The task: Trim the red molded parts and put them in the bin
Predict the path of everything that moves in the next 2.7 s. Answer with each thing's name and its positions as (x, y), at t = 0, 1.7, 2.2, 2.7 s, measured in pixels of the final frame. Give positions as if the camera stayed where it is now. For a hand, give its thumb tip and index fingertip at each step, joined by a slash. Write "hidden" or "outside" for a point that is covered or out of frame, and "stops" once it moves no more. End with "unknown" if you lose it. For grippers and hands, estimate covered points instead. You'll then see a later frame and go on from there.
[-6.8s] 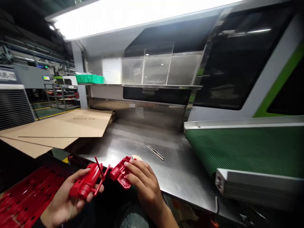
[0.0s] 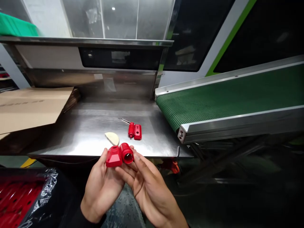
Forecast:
red molded plastic housing: (119, 155) (100, 168) hidden hidden
slim metal trimming knife: (125, 120) (125, 120) (125, 120) (124, 101)
left hand: (110, 150)/(123, 146) (89, 159)/(102, 149) unknown
right hand: (136, 155)/(128, 147) (113, 173)/(113, 167) (137, 128)/(138, 124) (120, 104)/(122, 102)

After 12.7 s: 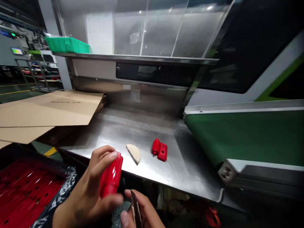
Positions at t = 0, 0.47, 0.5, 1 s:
red molded plastic housing: (111, 175) (111, 140) stops
red molded plastic housing: (160, 149) (160, 149) (160, 149) (161, 170)
slim metal trimming knife: hidden (187, 191) (185, 175) (168, 172)
left hand: (117, 179)/(113, 148) (116, 136)/(118, 128) (116, 137)/(117, 133) (133, 179)/(134, 164)

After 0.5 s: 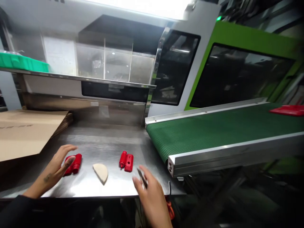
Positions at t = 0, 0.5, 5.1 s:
red molded plastic housing: (126, 161) (126, 180) (55, 198)
slim metal trimming knife: (142, 178) (128, 181) hidden
left hand: (76, 159)/(79, 154) (91, 200)/(96, 184) (62, 172)/(66, 169)
right hand: (133, 180)/(137, 171) (122, 191)/(128, 171) unknown

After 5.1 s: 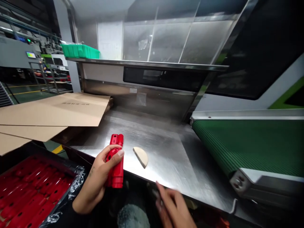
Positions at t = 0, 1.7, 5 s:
red molded plastic housing: (115, 168) (127, 189) (150, 162)
left hand: (123, 150)/(121, 148) (117, 165)/(137, 169) unknown

